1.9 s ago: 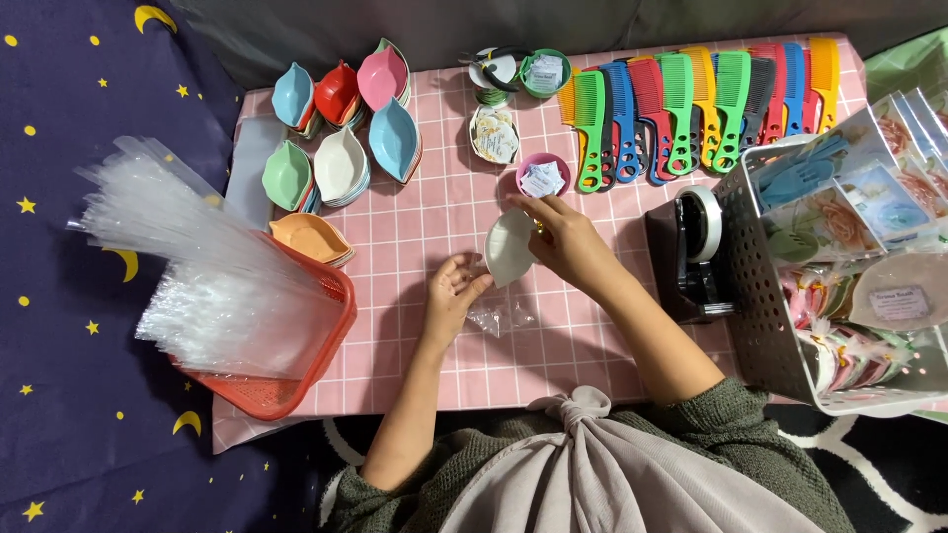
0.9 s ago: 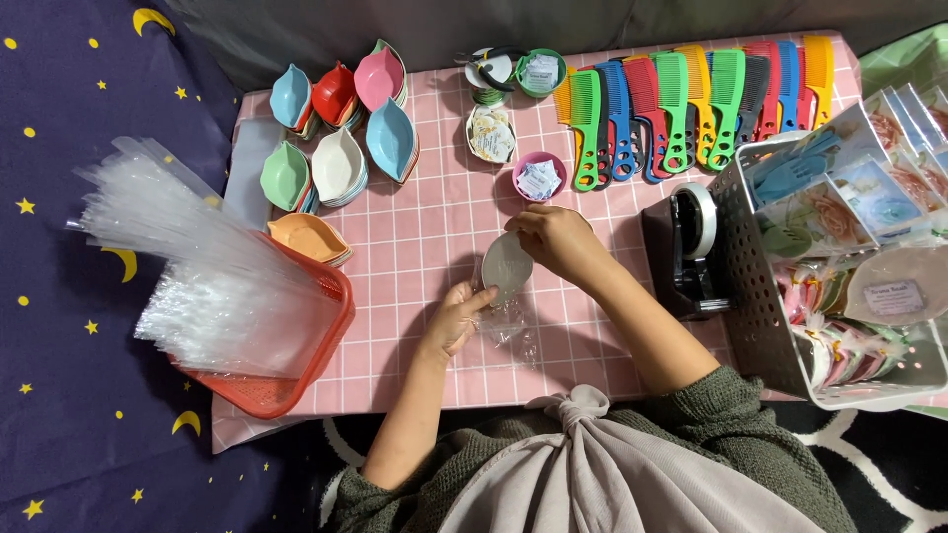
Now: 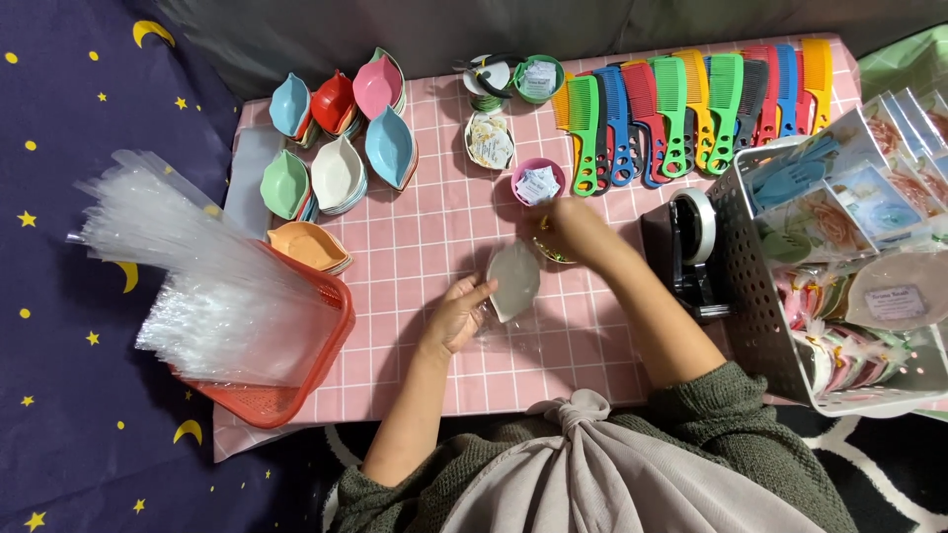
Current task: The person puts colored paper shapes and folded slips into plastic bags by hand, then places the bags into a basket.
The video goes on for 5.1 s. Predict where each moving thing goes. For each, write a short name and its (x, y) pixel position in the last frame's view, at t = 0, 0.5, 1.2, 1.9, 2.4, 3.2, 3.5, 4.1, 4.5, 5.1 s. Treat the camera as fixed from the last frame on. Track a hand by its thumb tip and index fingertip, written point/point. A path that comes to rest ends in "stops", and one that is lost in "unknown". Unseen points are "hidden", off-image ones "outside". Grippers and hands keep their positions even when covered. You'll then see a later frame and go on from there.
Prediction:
white leaf-shaped dish: (512, 280) (495, 253) (496, 254) (499, 258) (498, 254) (501, 266) (508, 276) (512, 266) (513, 265) (508, 252)
clear plastic bag: (512, 296) (500, 271) (500, 270) (500, 272) (497, 271) (496, 279) (504, 282) (512, 259) (513, 256) (511, 242)
small printed paper slip: hidden hidden hidden (514, 198) (508, 224) (501, 260) (508, 268) (514, 261) (514, 262) (508, 248)
left hand: (496, 278)/(500, 272) (470, 250)/(481, 250) (466, 256)/(480, 250) (476, 257)/(483, 259) (471, 257)/(478, 253) (477, 250)/(482, 249) (482, 250)/(492, 238) (506, 271)/(508, 261) (498, 271)/(505, 259) (494, 261)/(498, 242)
right hand: (530, 230)/(526, 229) (559, 169)/(558, 166) (553, 166)/(551, 163) (525, 187)/(510, 184) (491, 219)/(502, 223) (508, 237)/(498, 224) (507, 239)/(502, 229) (517, 220)/(519, 220) (519, 218)/(512, 219) (547, 190)/(546, 169)

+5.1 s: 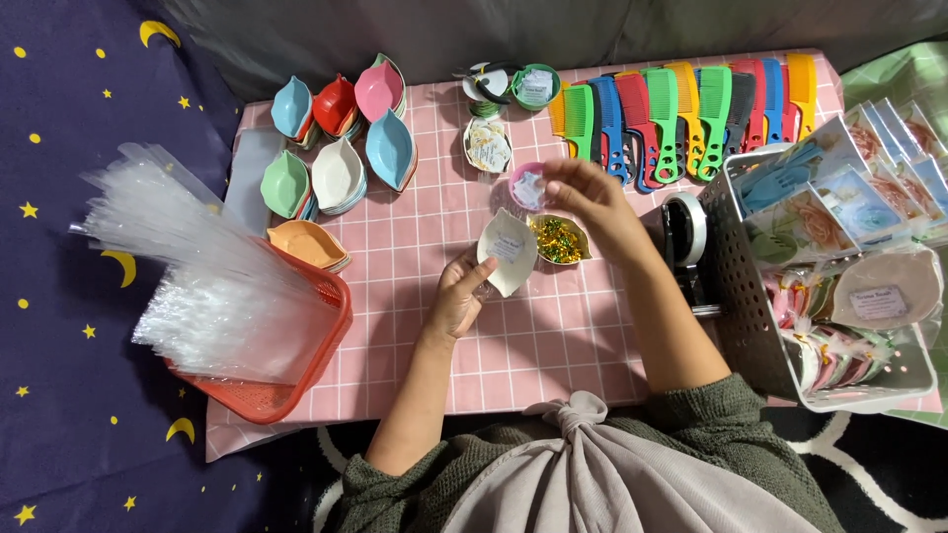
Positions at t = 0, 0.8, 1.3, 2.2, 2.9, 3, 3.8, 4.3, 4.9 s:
white leaf-shaped dish: (507, 252) (530, 257) (542, 268) (537, 270) (540, 283) (541, 283) (541, 281) (544, 284) (544, 289)
clear plastic bag: (510, 241) (528, 246) (539, 258) (534, 263) (538, 274) (538, 274) (538, 275) stops
small printed paper slip: (507, 247) (527, 263) (537, 274) hidden hidden hidden hidden hidden hidden
left hand: (493, 260)/(497, 242) (488, 219)/(494, 213) (504, 242)/(502, 218) (510, 237)/(515, 228) (522, 248)/(520, 234) (521, 250)/(517, 233) (515, 246)/(513, 246) (521, 249)/(525, 240) (518, 261)/(521, 253)
right hand: (546, 190)/(544, 169) (547, 219)/(552, 210) (526, 235)/(538, 227) (524, 243)/(536, 225) (531, 245)/(545, 209) (531, 244)/(543, 206) (521, 253)/(521, 244) (529, 245)/(525, 236) (538, 239)/(523, 242)

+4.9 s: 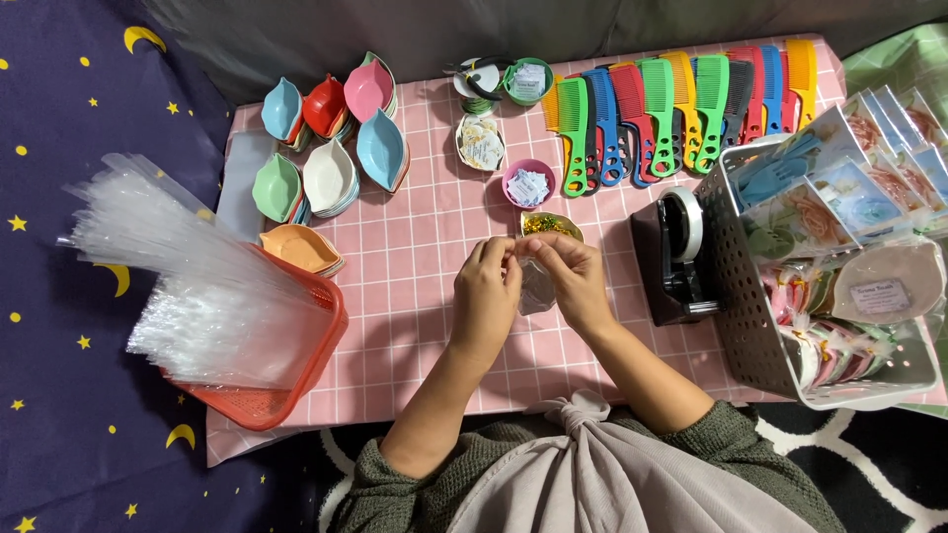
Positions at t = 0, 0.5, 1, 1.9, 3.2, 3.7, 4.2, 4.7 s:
right hand: (528, 239)/(514, 242) (527, 246)/(515, 246) (538, 255)/(539, 228) (519, 263)/(518, 256) (524, 255)/(516, 248) (526, 259)/(525, 250) (524, 260)/(521, 254) (530, 254)/(519, 250)

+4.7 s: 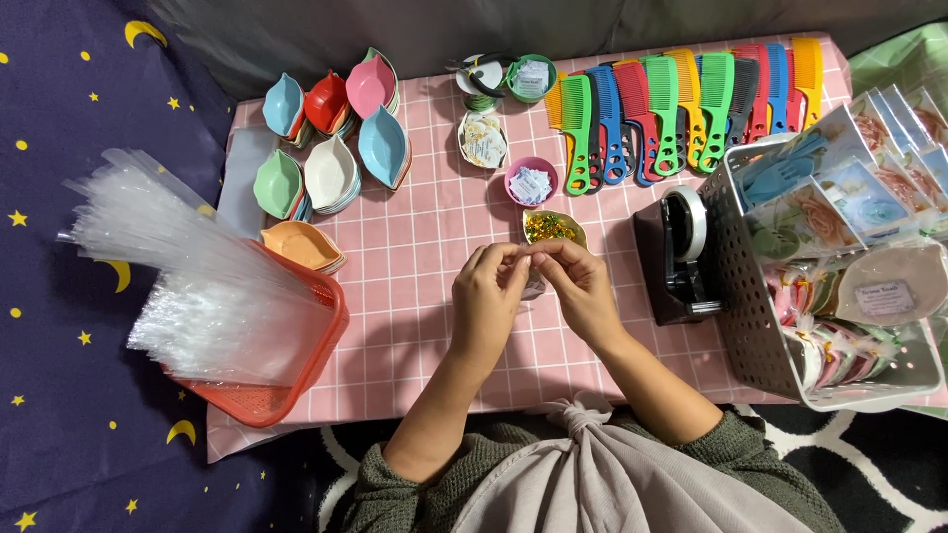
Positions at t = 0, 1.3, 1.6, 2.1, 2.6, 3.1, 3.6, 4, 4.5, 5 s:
white leaf-shaped dish: (533, 284) (533, 292) (533, 289) (539, 282) (539, 307) (528, 303) (521, 298) (522, 299) stops
clear plastic bag: (533, 280) (532, 288) (531, 281) (536, 279) (536, 301) (525, 297) (516, 294) (518, 295) (523, 300) (523, 301)
left hand: (525, 260)/(522, 256) (522, 254)/(521, 263) (520, 256)/(519, 263) (516, 252)/(521, 266) (525, 288)/(532, 258) (511, 275)/(516, 263) (497, 274)/(504, 263) (496, 275)/(504, 266) stops
right hand: (532, 253)/(521, 249) (528, 261)/(525, 254) (538, 264)/(535, 257) (523, 270)/(526, 260) (524, 275)/(527, 273) (529, 284)/(518, 270) (517, 324)/(508, 291) (518, 325)/(508, 294) (526, 334)/(517, 304) (541, 332)/(522, 306)

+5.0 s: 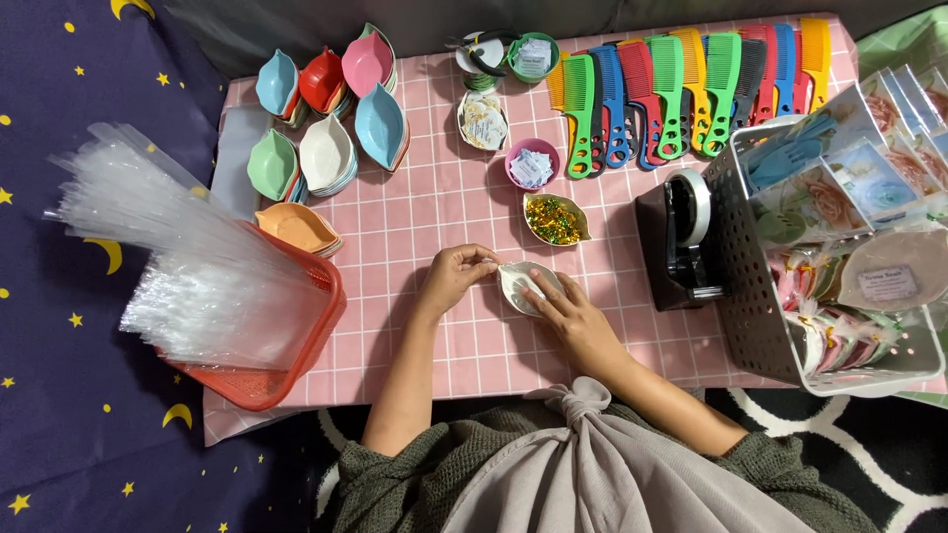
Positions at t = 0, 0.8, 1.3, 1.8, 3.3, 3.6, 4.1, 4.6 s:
white leaf-shaped dish: (527, 289) (536, 288) (551, 293) (542, 290) (507, 277) (516, 283) (520, 286) (518, 291)
clear plastic bag: (523, 286) (532, 285) (548, 290) (539, 287) (505, 274) (515, 280) stops
small printed paper slip: hidden (544, 301) hidden hidden (502, 285) (512, 289) stops
left hand: (496, 266)/(501, 256) (501, 266)/(505, 259) (525, 273)/(529, 265) (511, 267)/(515, 260) (481, 238)/(486, 227) (492, 245)/(498, 237) (501, 244)/(507, 236) (502, 246)/(504, 241)
right hand: (541, 317)/(521, 291) (562, 323)/(540, 286) (531, 309)/(552, 257) (536, 322)/(547, 259) (576, 241)/(578, 234) (572, 244)/(571, 237) (570, 253)/(568, 244) (570, 252)/(571, 247)

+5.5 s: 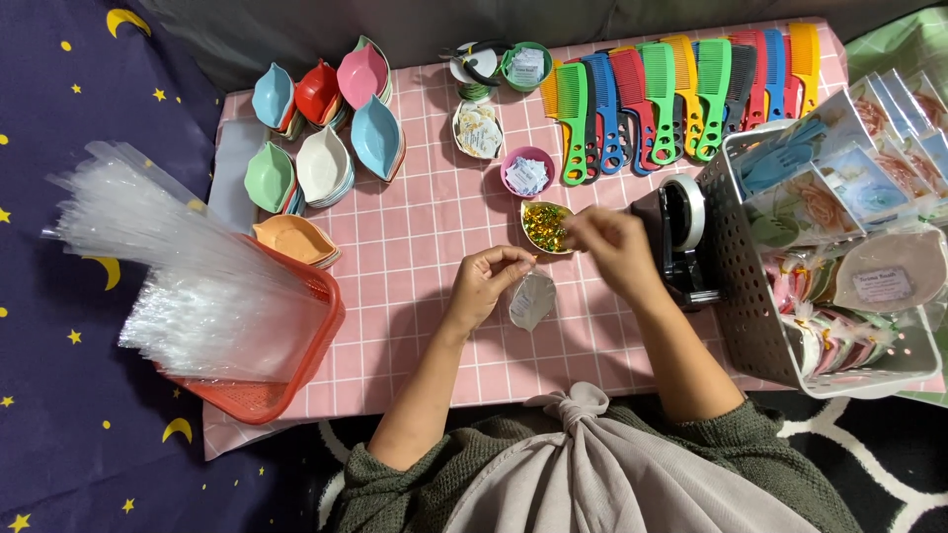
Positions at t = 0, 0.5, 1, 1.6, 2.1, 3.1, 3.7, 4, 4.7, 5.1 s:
gold twist tie: (564, 225) (550, 227) (532, 261) (532, 264) (532, 267) (523, 264) stops
left hand: (532, 265)/(534, 257) (520, 264)/(522, 257) (524, 263)/(526, 257) (519, 260)/(520, 254) (529, 271)/(532, 254) (511, 269)/(521, 259) (516, 272)/(523, 269) (518, 275)/(524, 273) (514, 270)/(519, 269) (518, 267)/(521, 259)
right hand: (567, 226)/(565, 234) (555, 228)/(564, 256) (536, 260)/(533, 264) (550, 267)/(551, 264) (533, 272)/(538, 266) (532, 272)/(529, 266) (532, 267)/(530, 265) (529, 269)/(528, 271) (522, 285)/(523, 272) (521, 286)/(525, 269)

